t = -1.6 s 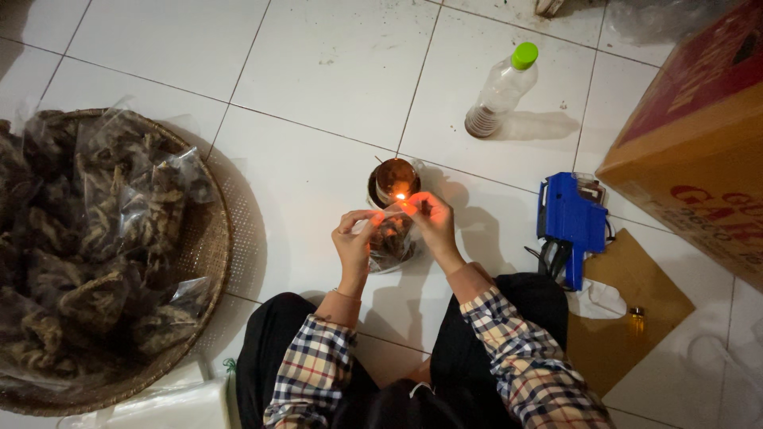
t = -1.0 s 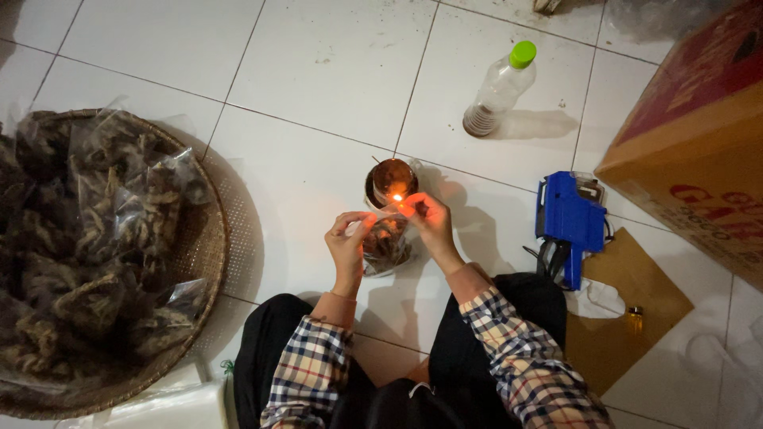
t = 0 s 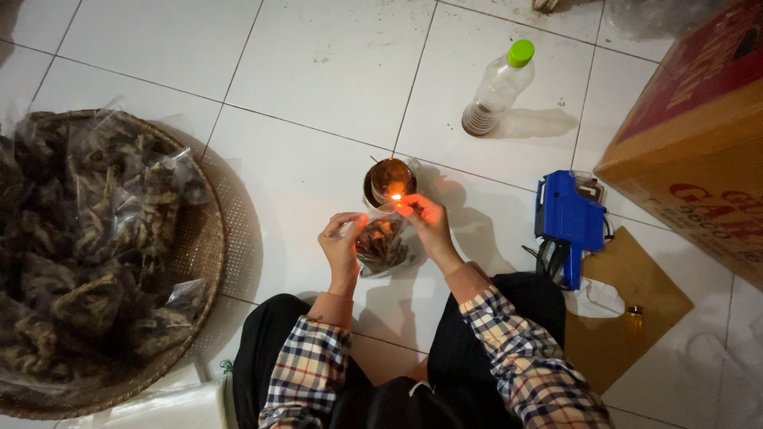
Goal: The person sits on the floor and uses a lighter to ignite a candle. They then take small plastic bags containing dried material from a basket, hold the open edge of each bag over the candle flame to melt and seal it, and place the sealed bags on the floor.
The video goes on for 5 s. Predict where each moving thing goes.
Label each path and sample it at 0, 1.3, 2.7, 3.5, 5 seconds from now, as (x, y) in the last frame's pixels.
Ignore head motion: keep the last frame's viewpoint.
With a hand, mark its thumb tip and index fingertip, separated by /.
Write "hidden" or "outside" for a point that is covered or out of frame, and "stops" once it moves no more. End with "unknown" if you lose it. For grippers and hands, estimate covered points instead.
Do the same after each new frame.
small clear plastic bag of dried material: (380, 244) (378, 245) (398, 236) (404, 229) (412, 229)
left hand: (364, 219)/(361, 219) (359, 220)/(356, 220) (385, 211)/(385, 207) (386, 207)/(383, 203) (392, 206)/(389, 206)
right hand: (401, 207)/(398, 206) (402, 208)/(397, 206) (417, 203)/(414, 202) (425, 199)/(424, 196) (439, 199)/(438, 198)

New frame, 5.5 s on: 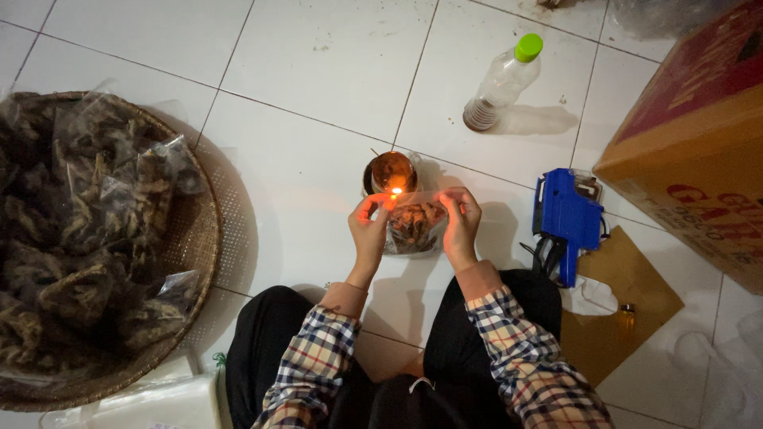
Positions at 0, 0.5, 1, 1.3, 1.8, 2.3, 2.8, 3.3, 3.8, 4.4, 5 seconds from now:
small clear plastic bag of dried material: (415, 223) (414, 222) (416, 221) (416, 221) (418, 222) (420, 221) (423, 220) (424, 220) (423, 224) (429, 238) (465, 273)
left hand: (390, 201)/(390, 200) (392, 201)/(390, 200) (392, 201)/(391, 200) (393, 201)/(392, 200) (392, 201)/(392, 200) (393, 201)/(393, 200) (395, 201)/(394, 200) (395, 203)/(394, 200) (400, 208)/(399, 205) (406, 222)/(405, 219) (421, 246)/(422, 244)
right hand: (445, 197)/(444, 196) (447, 197)/(446, 196) (450, 198)/(449, 198) (452, 200)/(450, 198) (456, 201)/(455, 199) (459, 202)/(459, 201) (462, 202)/(461, 201) (464, 203)/(462, 203) (454, 196)/(467, 182) (443, 215)/(446, 213) (508, 225)/(510, 230)

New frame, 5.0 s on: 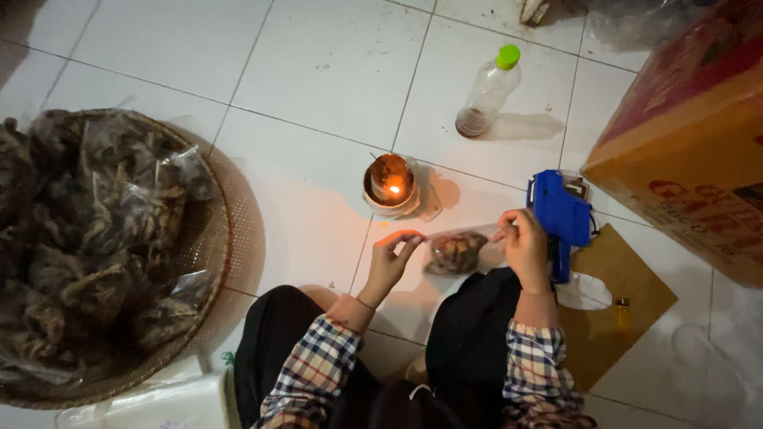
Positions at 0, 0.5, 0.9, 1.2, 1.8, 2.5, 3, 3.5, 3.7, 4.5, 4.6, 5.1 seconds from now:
small clear plastic bag of dried material: (457, 250) (590, 213) (707, 373) (666, 360) stops
small clear plastic bag of dried material: (157, 211) (157, 211) (157, 211) (157, 211) (155, 202) (170, 191) (368, 247) (389, 236) (394, 242) (388, 247) stops
left hand: (419, 240)/(420, 239) (314, 221)/(315, 222) (133, 268)/(85, 268) (165, 246)/(129, 233) (161, 221)/(139, 209) (168, 193)/(166, 199) (331, 228)/(327, 227) (392, 259)/(374, 237) (387, 259)/(380, 232) (381, 239)/(375, 237) (378, 238)/(372, 238) (356, 232)/(362, 231)
right hand: (500, 218)/(502, 222) (668, 248)/(668, 249) (652, 337)/(654, 342) (610, 304)/(613, 308) (514, 254)/(518, 254) (506, 251)/(509, 249) (387, 268)/(388, 223) (393, 260)/(397, 227) (396, 258)/(393, 227) (411, 233)/(409, 230) (416, 230)/(410, 228) (426, 222)/(422, 224)

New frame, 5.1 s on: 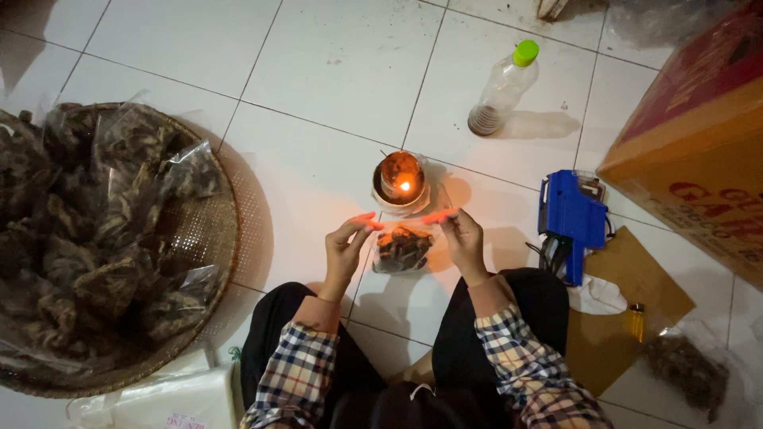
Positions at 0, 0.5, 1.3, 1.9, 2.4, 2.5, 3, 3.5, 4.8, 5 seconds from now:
small clear plastic bag of dried material: (403, 248) (399, 255) (402, 260) (404, 261) (409, 266) (410, 267) (406, 250) (407, 242) (406, 246) (412, 242)
left hand: (371, 227)/(376, 225) (362, 230)/(371, 230) (368, 240)/(377, 238) (374, 237)/(379, 228) (397, 233)/(398, 228) (398, 235)/(397, 228) (395, 214)/(393, 212) (402, 210)/(398, 206) (375, 223)/(384, 219) (390, 221)/(386, 213)
right hand: (442, 218)/(438, 220) (437, 231)/(434, 228) (417, 230)/(419, 221) (416, 232)/(416, 228) (413, 233)/(413, 229) (413, 234)/(413, 229) (411, 214)/(410, 211) (412, 211)/(411, 206) (429, 213)/(422, 210) (430, 211)/(423, 207)

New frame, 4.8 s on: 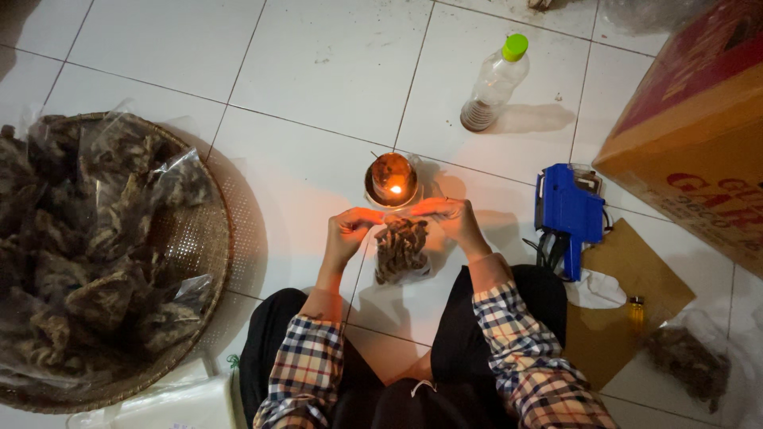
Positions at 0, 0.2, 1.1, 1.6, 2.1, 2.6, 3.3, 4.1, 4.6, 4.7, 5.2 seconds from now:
small clear plastic bag of dried material: (402, 248) (407, 244) (408, 245) (406, 247) (407, 248) (399, 236) (400, 227) (397, 233) (393, 233) stops
left hand: (369, 224)/(378, 220) (385, 222)/(380, 214) (389, 216)/(390, 209) (394, 217)/(390, 210) (399, 220)/(393, 214) (391, 208)/(388, 205) (389, 198)/(383, 196) (383, 202)/(380, 202) (378, 206)/(375, 205) (377, 207)/(374, 206) (373, 210)/(372, 210)
right hand: (424, 213)/(417, 210) (425, 210)/(418, 207) (424, 213)/(418, 212) (422, 215)/(413, 214) (410, 221)/(408, 216) (405, 209)/(405, 204) (405, 197)/(409, 196) (402, 199)/(404, 198) stops

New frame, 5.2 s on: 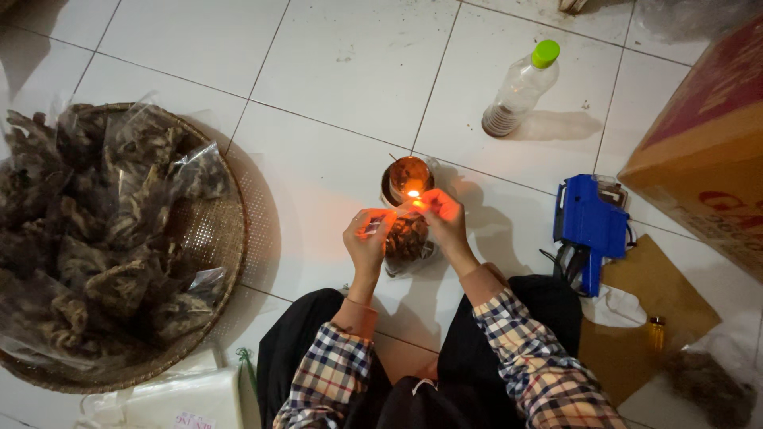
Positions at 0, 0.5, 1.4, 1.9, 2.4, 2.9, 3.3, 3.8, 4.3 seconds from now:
small clear plastic bag of dried material: (405, 240) (403, 243) (402, 245) (403, 243) (422, 231) (427, 226) (431, 225) stops
left hand: (390, 213)/(388, 213) (386, 218)/(384, 218) (384, 220)/(382, 221) (386, 219)/(384, 219) (399, 209)/(395, 205) (407, 204)/(403, 204) stops
right hand: (420, 204)/(420, 203) (419, 205)/(414, 206) (420, 205)/(412, 204) (422, 205)/(416, 204) (445, 194)/(440, 194) (454, 190)/(448, 193) (460, 189)/(453, 191) (463, 189)/(457, 191) (468, 189)/(463, 191)

